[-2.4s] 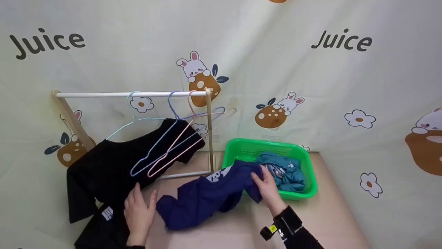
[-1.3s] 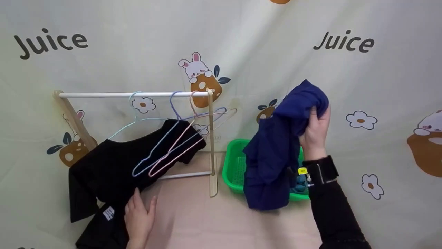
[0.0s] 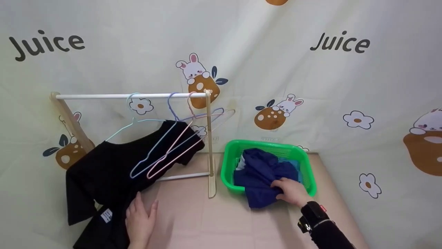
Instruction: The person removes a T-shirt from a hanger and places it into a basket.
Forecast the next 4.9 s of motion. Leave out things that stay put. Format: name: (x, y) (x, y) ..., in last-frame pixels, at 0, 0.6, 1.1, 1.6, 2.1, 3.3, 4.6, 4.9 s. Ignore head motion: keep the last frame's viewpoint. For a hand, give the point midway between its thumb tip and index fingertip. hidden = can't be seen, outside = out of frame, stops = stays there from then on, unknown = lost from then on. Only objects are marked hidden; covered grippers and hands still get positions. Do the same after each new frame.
black T-shirt: (116, 174) (116, 174) (116, 174) (116, 174) (116, 174) (127, 174) (143, 198) (144, 205)
light turquoise hanger: (135, 128) (135, 128) (135, 128) (135, 128) (135, 128) (127, 125) (132, 167) (136, 181)
left hand: (143, 199) (117, 184) (104, 170) (107, 151) (118, 136) (114, 126) (124, 170) (129, 183)
right hand: (271, 195) (281, 177) (280, 170) (273, 187) (275, 183) unknown

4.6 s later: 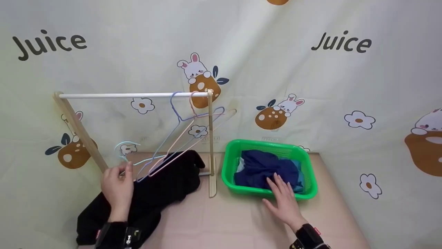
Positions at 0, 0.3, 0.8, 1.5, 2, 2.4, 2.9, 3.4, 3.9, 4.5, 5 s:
black T-shirt: (144, 196) (145, 204) (148, 209) (156, 212) (165, 212) (176, 211) (197, 205) (203, 205) (205, 212) stops
light turquoise hanger: (133, 166) (137, 180) (145, 193) (183, 196) (196, 197) (200, 194) (200, 187) (204, 185) (212, 194) (219, 197) (232, 194)
left hand: (125, 169) (130, 182) (140, 197) (176, 197) (192, 196) (198, 191) (193, 187) (195, 185) (206, 192) (208, 192) (198, 195)
right hand: (263, 191) (261, 192) (257, 193) (240, 199) (238, 204) (245, 203) (266, 192) (270, 193) (261, 194) (258, 203) (272, 197)

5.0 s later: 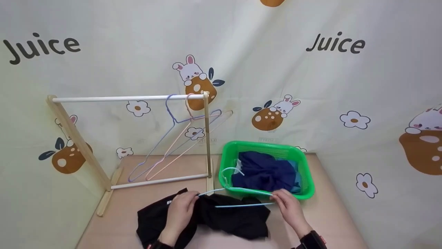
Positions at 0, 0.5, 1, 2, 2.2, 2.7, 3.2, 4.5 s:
light turquoise hanger: (230, 196) (244, 192) (248, 191) (233, 190) (224, 184) (189, 161) (144, 148) (120, 134)
left hand: (195, 197) (188, 197) (185, 193) (182, 196) (172, 193) (140, 185) (106, 187) (89, 182)
right hand: (270, 198) (287, 196) (291, 197) (275, 191) (279, 188) (278, 192) (274, 196) (264, 203)

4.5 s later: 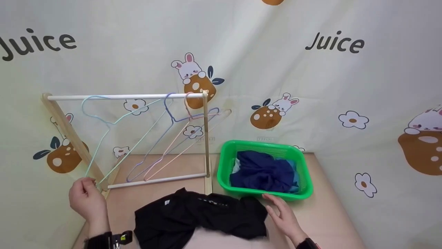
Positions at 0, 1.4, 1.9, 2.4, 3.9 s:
black T-shirt: (197, 214) (197, 214) (197, 214) (196, 214) (257, 154)
light turquoise hanger: (117, 133) (141, 131) stops
left hand: (85, 182) (99, 179) (118, 188) (138, 191) unknown
right hand: (263, 203) (234, 217) (231, 217) (233, 223) (279, 121)

